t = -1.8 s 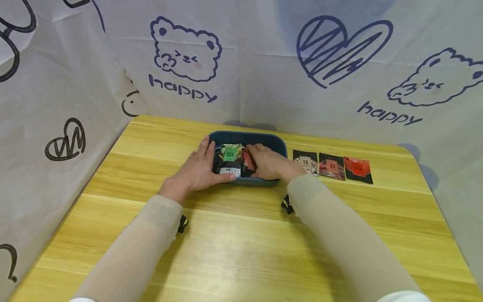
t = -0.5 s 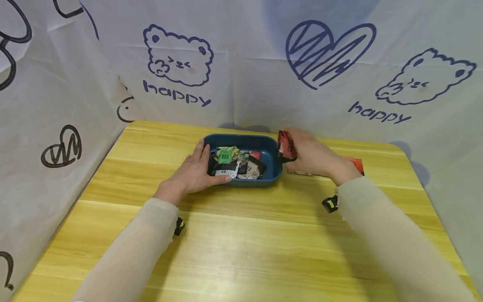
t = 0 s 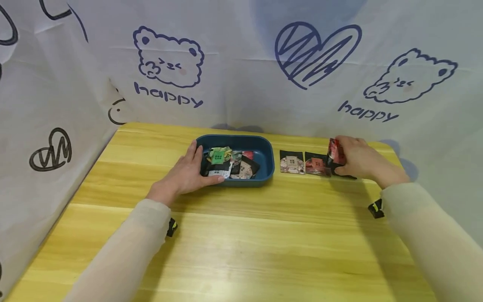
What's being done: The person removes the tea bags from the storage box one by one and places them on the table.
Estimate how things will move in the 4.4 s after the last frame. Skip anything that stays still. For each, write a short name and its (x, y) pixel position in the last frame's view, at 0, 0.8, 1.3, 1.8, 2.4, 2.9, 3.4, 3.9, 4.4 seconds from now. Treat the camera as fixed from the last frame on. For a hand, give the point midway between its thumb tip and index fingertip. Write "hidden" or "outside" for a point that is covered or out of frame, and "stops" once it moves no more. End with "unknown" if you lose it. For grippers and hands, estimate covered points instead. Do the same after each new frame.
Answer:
dark red and black tea bag: (337, 154) (369, 167) (363, 168) (361, 167) (359, 168) (360, 167) (363, 168) stops
right hand: (328, 153) (363, 166) (358, 165) stops

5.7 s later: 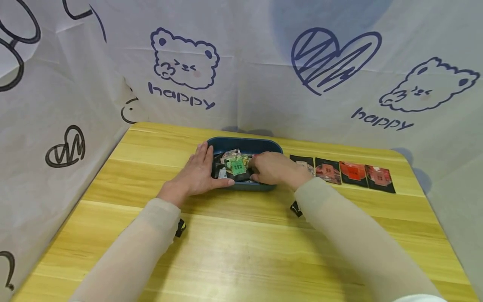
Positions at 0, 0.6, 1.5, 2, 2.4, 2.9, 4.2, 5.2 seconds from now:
light green and black tea bag: (239, 169) (233, 167) (249, 155) (284, 158) (305, 173) (306, 193) (303, 192) (304, 185)
right hand: (248, 173) (232, 165) (249, 155) (282, 158) (300, 172) (299, 190) (296, 192) (252, 165)

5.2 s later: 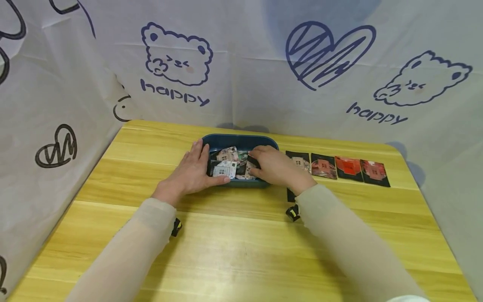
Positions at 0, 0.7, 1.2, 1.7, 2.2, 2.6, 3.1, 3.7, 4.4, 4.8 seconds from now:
white and black tea bag: (223, 171) (223, 171) (223, 171) (225, 165) (234, 163) (231, 163) (240, 161) (242, 161) (256, 155) (270, 158)
right hand: (248, 162) (229, 166) (238, 155) (234, 158) (243, 152) (233, 165) (241, 160) (243, 160) (255, 156) (269, 160)

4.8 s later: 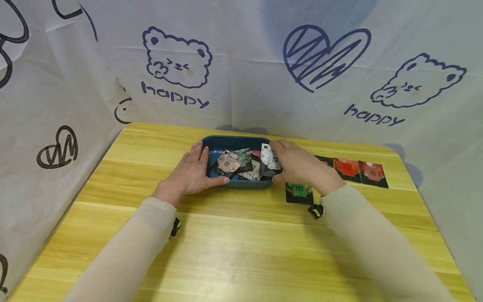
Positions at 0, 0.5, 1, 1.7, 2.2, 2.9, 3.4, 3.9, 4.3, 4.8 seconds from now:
white and black tea bag: (269, 159) (305, 170) (325, 184) (327, 191) stops
right hand: (268, 160) (300, 170) (318, 182) (319, 189) (318, 189) (313, 182) (270, 155) (231, 159) (227, 163) (233, 163)

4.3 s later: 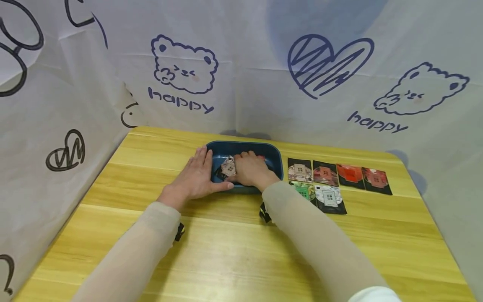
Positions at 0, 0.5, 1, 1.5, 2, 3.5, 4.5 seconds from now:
pinkish beige and black tea bag: (228, 168) (235, 169) (240, 168) (240, 167) (250, 165) (337, 184) (357, 200)
right hand: (230, 168) (237, 168) (242, 167) (240, 167) (247, 163) (327, 180) (347, 197)

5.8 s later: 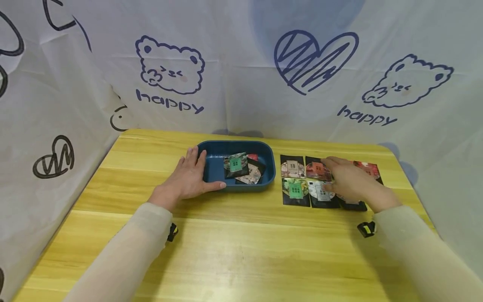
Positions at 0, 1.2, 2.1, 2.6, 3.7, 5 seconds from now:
dark green and black tea bag: (236, 165) (234, 165) (230, 167) (231, 170) (232, 169) (299, 176)
right hand: (315, 172) (236, 169) (229, 165) (229, 167) (230, 165) (292, 172)

